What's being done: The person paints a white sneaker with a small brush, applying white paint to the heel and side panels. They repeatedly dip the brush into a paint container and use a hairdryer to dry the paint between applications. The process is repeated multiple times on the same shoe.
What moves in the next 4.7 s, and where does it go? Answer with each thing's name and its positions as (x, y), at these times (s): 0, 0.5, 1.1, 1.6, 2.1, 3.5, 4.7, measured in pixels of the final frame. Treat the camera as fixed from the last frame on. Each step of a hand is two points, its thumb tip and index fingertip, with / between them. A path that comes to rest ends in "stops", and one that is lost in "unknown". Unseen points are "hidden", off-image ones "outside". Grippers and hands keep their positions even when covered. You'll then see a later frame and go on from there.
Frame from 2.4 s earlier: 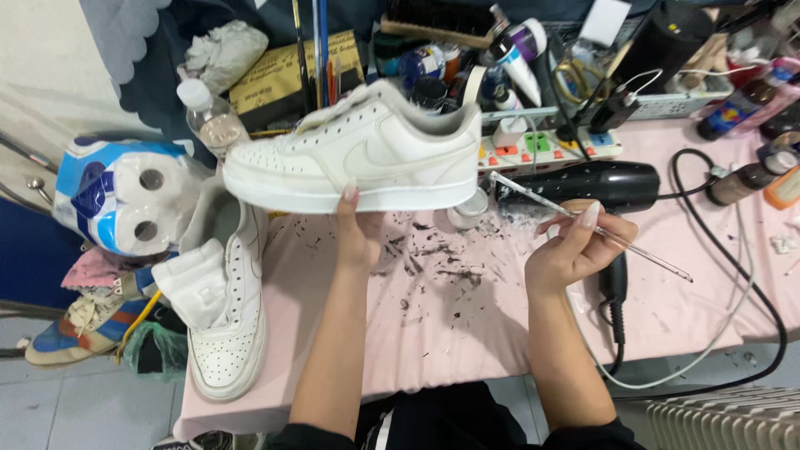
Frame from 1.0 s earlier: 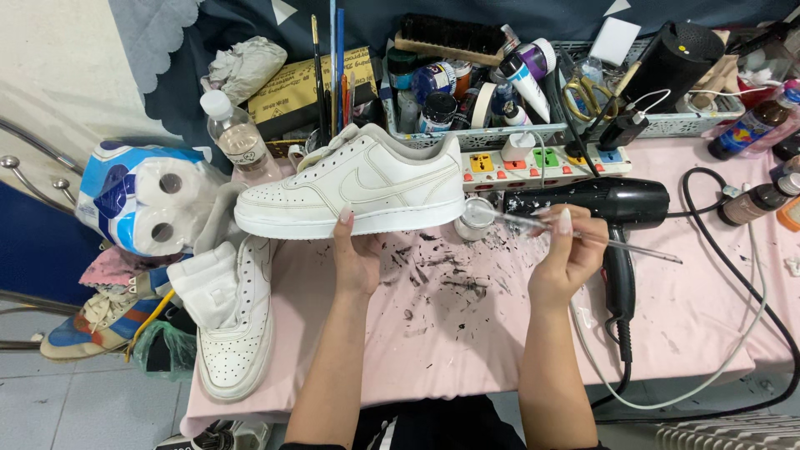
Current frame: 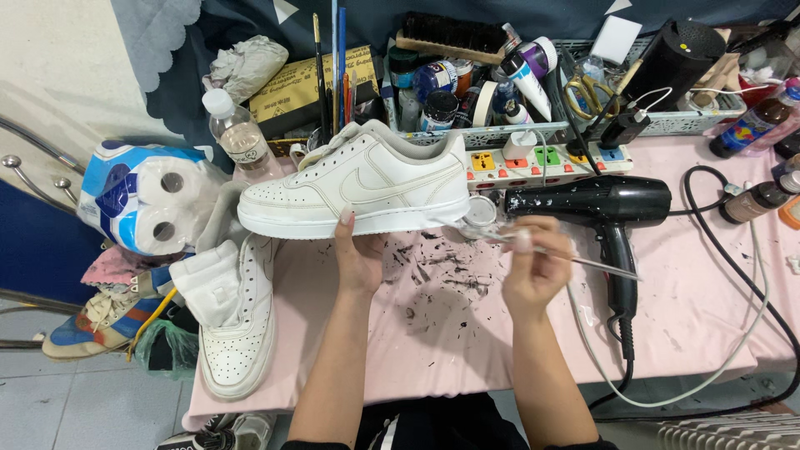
thin clear-handled paintbrush: (544, 249) (553, 238) (560, 229) (581, 230) (559, 241) (576, 244) (572, 278)
right hand: (522, 236)/(529, 234) (537, 225)/(542, 228) (568, 212)/(561, 228) (578, 214)/(575, 226) (559, 226)/(556, 234) (580, 226)/(574, 238) (564, 253)/(564, 255)

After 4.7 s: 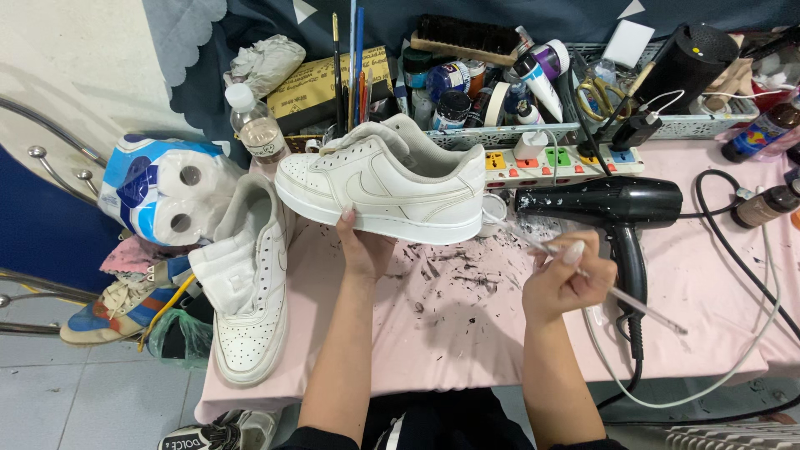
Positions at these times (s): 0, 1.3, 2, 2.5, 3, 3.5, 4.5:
thin clear-handled paintbrush: (584, 273) (588, 267) (580, 276) (590, 248) (571, 259) (581, 244) (581, 246)
right hand: (576, 248)/(576, 251) (577, 243)/(575, 250) (571, 252)/(572, 257) (588, 230)/(586, 239) (568, 242)/(569, 247) (582, 225)/(573, 237) (590, 229)/(580, 243)

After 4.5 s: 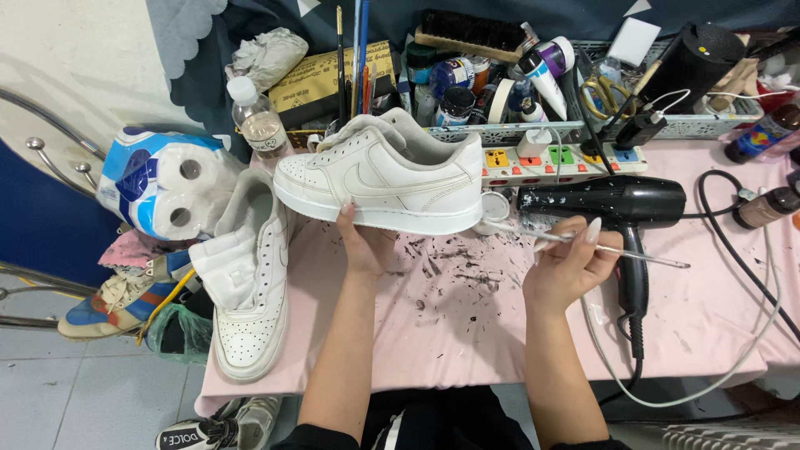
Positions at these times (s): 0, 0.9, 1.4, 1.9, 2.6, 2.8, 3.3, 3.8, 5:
white sneaker: (380, 176) (394, 200) (420, 197) (482, 198) (485, 237) (485, 235) (458, 205) (450, 211) (440, 186)
thin clear-handled paintbrush: (585, 244) (521, 219) (555, 172) (649, 178) (573, 218) (560, 207) (572, 197) (607, 217) (571, 226)
left hand: (346, 204)/(371, 183) (356, 209)/(395, 184) (362, 218)/(418, 197) (269, 214)/(355, 208) (492, 217)/(486, 211) (490, 243)/(506, 205) (451, 219)/(444, 203) (460, 234)/(460, 204) (446, 204)/(447, 164)
right hand: (594, 226)/(584, 240) (471, 227)/(518, 210) (482, 176)/(537, 185) (578, 161)/(626, 191) (511, 199)/(564, 217) (503, 202)/(551, 217) (529, 192)/(557, 206) (608, 195)/(567, 187) (573, 208)/(558, 224)

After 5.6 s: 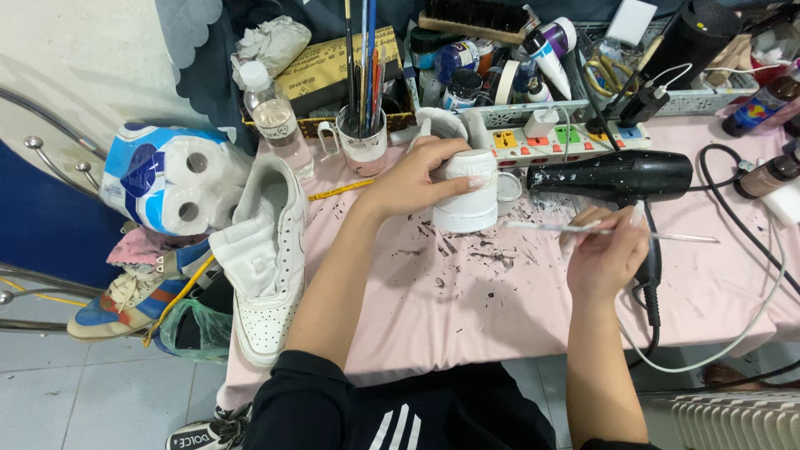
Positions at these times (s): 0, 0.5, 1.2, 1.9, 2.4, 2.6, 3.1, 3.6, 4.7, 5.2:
thin clear-handled paintbrush: (612, 233) (595, 268) (609, 264) (572, 301) (564, 190) (542, 170) (547, 308) (545, 310) (592, 270) (610, 258)
left hand: (472, 190)/(474, 154) (478, 189)/(475, 150) (474, 188)/(472, 150) (475, 187)/(473, 150) (468, 172)/(468, 140) (470, 167)/(467, 135) (471, 159)/(472, 143) (470, 158)/(472, 141) (472, 165)/(473, 146) (466, 166)/(466, 141)
right hand: (635, 216)/(603, 230) (607, 258)/(570, 256) (605, 242)/(582, 250) (565, 282)/(549, 278) (562, 175)/(566, 189) (529, 167)/(537, 176) (530, 290)/(539, 287) (528, 286)/(528, 283) (569, 245)/(570, 253) (587, 227)/(585, 240)

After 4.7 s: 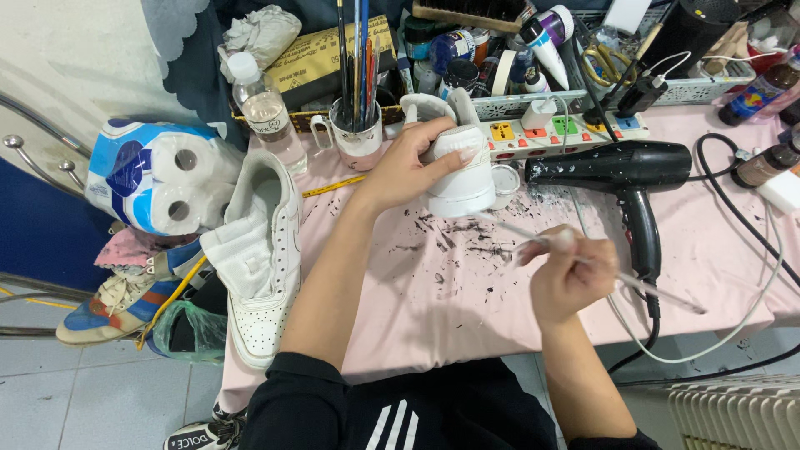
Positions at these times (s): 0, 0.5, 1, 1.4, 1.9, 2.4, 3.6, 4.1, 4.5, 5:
white sneaker: (452, 153) (450, 151) (420, 166) (417, 171) (419, 174) (420, 172) (452, 159) (457, 159) (464, 161) (465, 163)
thin clear-handled paintbrush: (590, 262) (608, 250) (574, 249) (587, 254) (561, 260) (528, 293) (576, 290) (617, 259) (557, 262) (560, 302)
left hand: (467, 160)/(467, 140) (460, 161)/(460, 135) (411, 184)/(404, 162) (408, 191)/(400, 167) (408, 194)/(400, 169) (409, 192)/(400, 165) (467, 164)/(453, 162) (475, 169)/(460, 154) (483, 171)/(468, 156) (486, 174)/(471, 159)
right hand: (566, 238)/(567, 246) (584, 220)/(582, 232) (559, 228)/(556, 242) (569, 226)/(565, 241) (546, 240)/(543, 251) (519, 272)/(522, 280) (549, 247)/(548, 258) (596, 223)/(592, 237) (548, 237)/(551, 255) (530, 254)/(543, 266)

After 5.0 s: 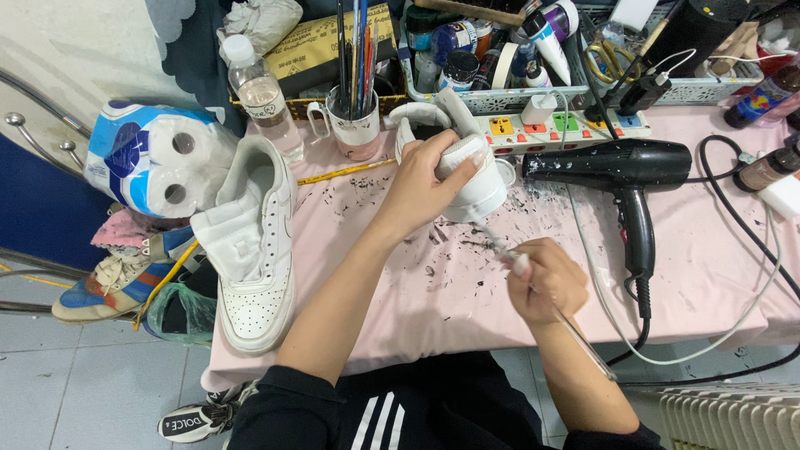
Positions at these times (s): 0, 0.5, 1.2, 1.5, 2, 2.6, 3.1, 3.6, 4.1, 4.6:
white sneaker: (458, 155) (467, 149) (465, 151) (447, 156) (412, 177) (399, 181) stops
thin clear-handled paintbrush: (542, 296) (604, 284) (591, 281) (612, 259) (556, 243) (546, 229) (521, 252) (522, 232) (497, 268) (505, 277)
left hand: (477, 167)/(464, 151) (493, 147)/(481, 138) (491, 151)/(481, 137) (463, 162)/(452, 162) (401, 209)/(396, 197) (379, 234)/(377, 222) (380, 237)/(378, 225) (383, 239)/(378, 228) (384, 241)/(379, 230) (384, 243)/(379, 234)
right hand: (515, 248)/(528, 260) (592, 242)/(576, 250) (573, 236)/(571, 256) (591, 224)/(586, 240) (535, 223)/(535, 234) (515, 208)/(516, 222) (494, 235)/(499, 255) (511, 216)/(512, 233) (505, 252)/(505, 257) (497, 256)/(505, 267)

